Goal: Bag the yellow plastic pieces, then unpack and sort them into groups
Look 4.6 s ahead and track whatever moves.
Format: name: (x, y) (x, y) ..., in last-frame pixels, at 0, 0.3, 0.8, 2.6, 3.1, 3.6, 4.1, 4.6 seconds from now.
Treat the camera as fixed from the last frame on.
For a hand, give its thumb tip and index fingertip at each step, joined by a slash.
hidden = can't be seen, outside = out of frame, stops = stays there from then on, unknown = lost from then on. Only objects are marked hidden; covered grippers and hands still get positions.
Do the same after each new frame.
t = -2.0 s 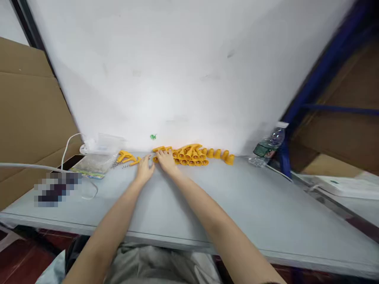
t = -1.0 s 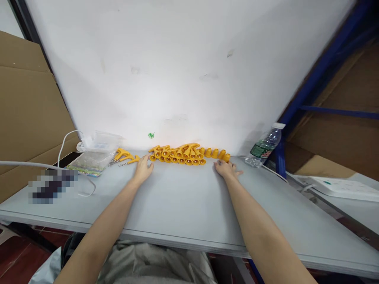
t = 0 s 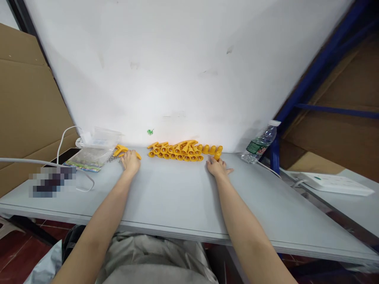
yellow T-handle corkscrew: (136, 155) (136, 156) (141, 146) (156, 158) stops
yellow plastic sleeve: (217, 156) (209, 151) (192, 141) (170, 157) stops
left hand: (134, 159)/(137, 153) (133, 160)/(136, 157) (142, 148)/(138, 145) (156, 160)/(156, 159) (154, 160)/(156, 156) (154, 160)/(155, 155) (154, 160)/(156, 155) (157, 159)/(156, 154)
right hand: (209, 160)/(210, 158) (214, 155)/(214, 153) (190, 146)/(195, 139) (173, 155)/(172, 152) (172, 153)/(172, 158) (172, 155)/(173, 158) (172, 159)/(173, 156) (172, 157)/(172, 152)

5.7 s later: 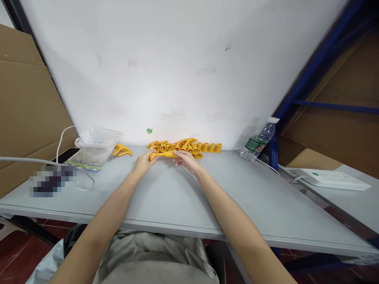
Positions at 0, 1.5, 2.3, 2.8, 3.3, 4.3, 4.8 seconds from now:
yellow T-handle corkscrew: (155, 155) (191, 140) stops
yellow plastic sleeve: (168, 155) (186, 146) stops
yellow T-handle corkscrew: hidden hidden hidden (119, 148) (119, 149) (121, 147) (150, 154)
yellow plastic sleeve: (199, 146) hidden hidden (211, 153) (209, 155) (210, 153) (210, 150)
left hand: (157, 157)/(156, 153) (159, 163)/(160, 166) (137, 157)/(137, 150) (130, 159)/(127, 152) (124, 158)/(123, 153) (127, 149)/(128, 151) (147, 149)/(148, 153)
right hand: (172, 151)/(175, 156) (193, 141)/(194, 134) (202, 148)/(201, 145) (206, 157)/(209, 154) (205, 158)/(208, 157) (206, 156)/(208, 154) (206, 152)/(209, 148)

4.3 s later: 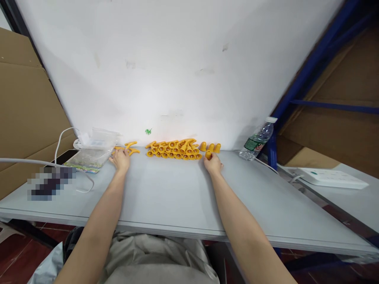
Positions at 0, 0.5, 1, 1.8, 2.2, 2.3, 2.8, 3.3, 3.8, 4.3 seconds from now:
yellow T-handle corkscrew: (120, 148) (149, 155) (147, 162) (145, 166) (146, 151) (147, 150) (149, 154) (150, 155) (153, 156) (153, 155)
yellow plastic sleeve: (209, 153) (209, 150) (207, 148) (202, 148) (189, 144) (184, 146) (170, 153) (171, 154) (168, 156) (168, 155)
left hand: (126, 150)/(126, 152) (146, 151)/(147, 154) (151, 161)/(150, 165) (138, 168)/(141, 166) (143, 156)/(146, 153) (144, 155)/(147, 152) (146, 157)/(148, 153) (145, 157)/(148, 153) (151, 158)/(154, 154) (152, 158)/(155, 154)
right hand: (205, 157)/(207, 155) (205, 153)/(208, 148) (203, 151)/(207, 146) (197, 149)/(202, 145) (186, 145)/(189, 142) (181, 147)/(183, 142) (170, 156)/(173, 151) (172, 156)/(174, 151) (171, 152)/(174, 159) (171, 151)/(176, 162)

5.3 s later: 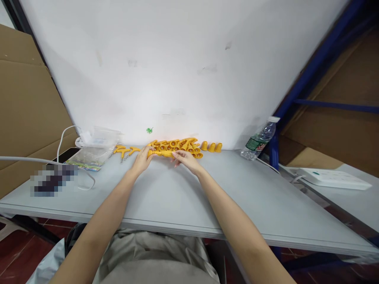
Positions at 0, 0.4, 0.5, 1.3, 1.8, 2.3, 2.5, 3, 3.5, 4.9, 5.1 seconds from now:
yellow T-handle corkscrew: (154, 153) (154, 153) (154, 152) (154, 153) (154, 153) (154, 153) (155, 151) (173, 134) (171, 139) stops
yellow plastic sleeve: (168, 154) (168, 153) (168, 153) (168, 154) (167, 153) (168, 153) (171, 150) (172, 141) (177, 139) (177, 144) (177, 144)
left hand: (154, 154)/(154, 151) (155, 154)/(155, 151) (155, 154)/(154, 151) (155, 154)/(154, 151) (156, 154)/(155, 151) (158, 155)/(155, 150) (158, 154)/(154, 143) (153, 153)/(152, 146) (153, 153)/(152, 147) (132, 158)/(136, 156) (132, 156)/(135, 154)
right hand: (171, 152)/(172, 157) (171, 154)/(171, 154) (171, 155)/(172, 153) (170, 153)/(171, 153) (171, 150)/(171, 155) (171, 148)/(173, 155) (173, 145)/(175, 147) (172, 143)/(169, 136) (177, 142)/(174, 137) (212, 151)/(211, 147) (205, 150)/(202, 147)

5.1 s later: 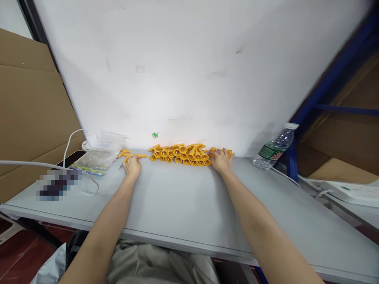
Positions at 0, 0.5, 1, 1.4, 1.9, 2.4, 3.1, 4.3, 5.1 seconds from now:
yellow T-handle corkscrew: (138, 157) (139, 157) (145, 161) (146, 164) (139, 165) (143, 154) (154, 156) (156, 158) (160, 159)
yellow plastic sleeve: (213, 151) (212, 152) (223, 148) (217, 143) (202, 153) (195, 153) (177, 158) stops
left hand: (137, 161)/(140, 159) (138, 154)/(139, 153) (145, 158)/(145, 155) (148, 163)/(150, 158) (146, 167)/(143, 167) (143, 156)/(144, 155) (150, 162)/(156, 158) (150, 164)/(157, 158) (157, 162)/(159, 153)
right hand: (214, 157)/(210, 154) (208, 156)/(208, 154) (218, 150)/(218, 148) (214, 147)/(223, 141) (199, 154)/(204, 151) (193, 155)/(196, 148) (179, 162)/(179, 153) (183, 163)/(180, 154) (180, 163)/(177, 154)

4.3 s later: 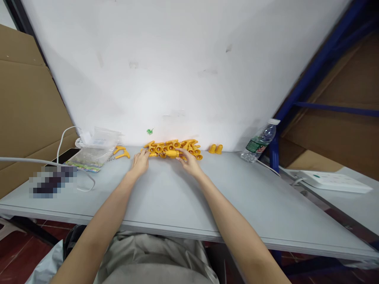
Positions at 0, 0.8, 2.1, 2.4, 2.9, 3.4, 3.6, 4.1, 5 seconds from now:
left hand: (145, 159)/(152, 154) (152, 157)/(154, 149) (152, 158)/(155, 152) (153, 158)/(156, 152) (155, 159)/(154, 153) stops
right hand: (176, 157)/(174, 149) (173, 158)/(171, 150) (171, 157)/(171, 154) (173, 153)/(176, 163) (171, 160)/(169, 151) (172, 158)/(170, 151) (172, 158)/(170, 150) (172, 158)/(170, 151) (171, 159)/(170, 153)

